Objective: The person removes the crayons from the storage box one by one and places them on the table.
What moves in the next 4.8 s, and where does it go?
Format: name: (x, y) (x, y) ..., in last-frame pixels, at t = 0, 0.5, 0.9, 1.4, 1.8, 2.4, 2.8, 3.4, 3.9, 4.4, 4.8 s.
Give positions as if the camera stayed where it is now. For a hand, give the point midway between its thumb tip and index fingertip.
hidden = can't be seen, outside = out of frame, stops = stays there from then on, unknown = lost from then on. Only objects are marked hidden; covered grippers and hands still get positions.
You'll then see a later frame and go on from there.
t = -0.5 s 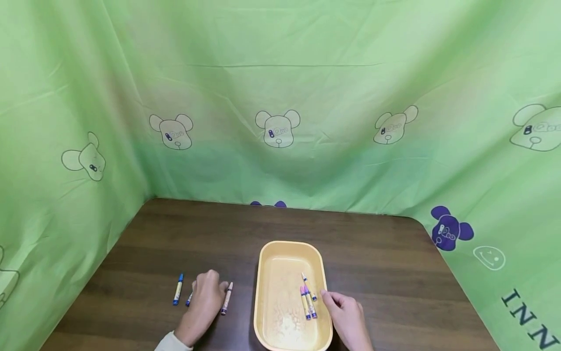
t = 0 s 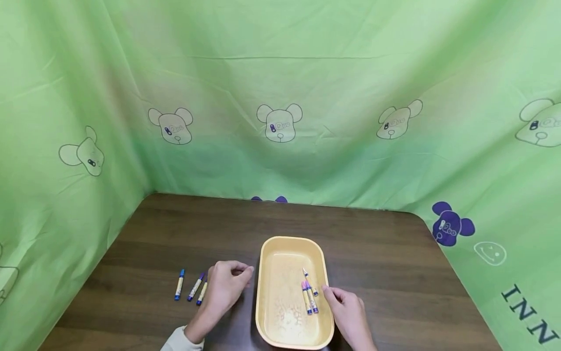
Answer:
bright pink crayon: (307, 298) (307, 298) (307, 298) (307, 298) (307, 298) (307, 298) (309, 305) hidden hidden (300, 289) (294, 290)
left hand: (267, 270) (298, 279) (312, 290) (312, 300) (313, 298) (319, 299) (325, 300) (324, 302) (318, 296) (312, 298) (309, 298)

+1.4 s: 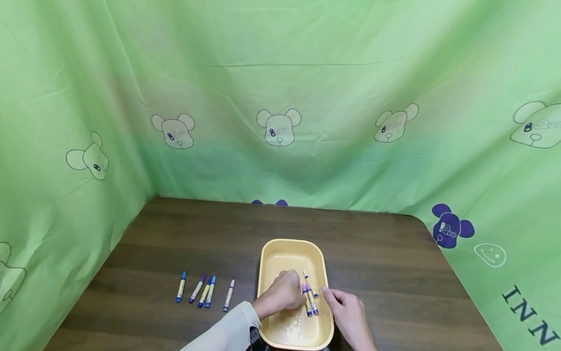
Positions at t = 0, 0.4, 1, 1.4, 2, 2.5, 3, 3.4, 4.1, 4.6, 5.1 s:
bright pink crayon: (308, 301) (308, 301) (308, 301) (310, 307) hidden hidden (300, 291) (294, 291) (277, 282) (247, 271) (232, 281)
left hand: (312, 301) (313, 299) (319, 300) (325, 302) (324, 303) (318, 297) (312, 299) (308, 299) (290, 288) (264, 275) (248, 285)

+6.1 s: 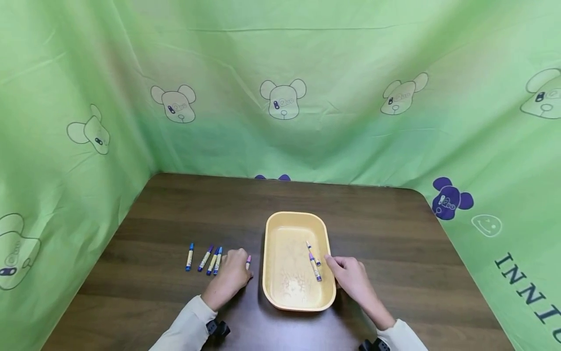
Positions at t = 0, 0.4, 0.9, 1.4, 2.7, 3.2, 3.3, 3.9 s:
left hand: (262, 271) (259, 253) (262, 250) (277, 244) (325, 273) (326, 274) (326, 273) (333, 273)
right hand: (340, 261) (343, 246) (339, 246) (338, 248) stops

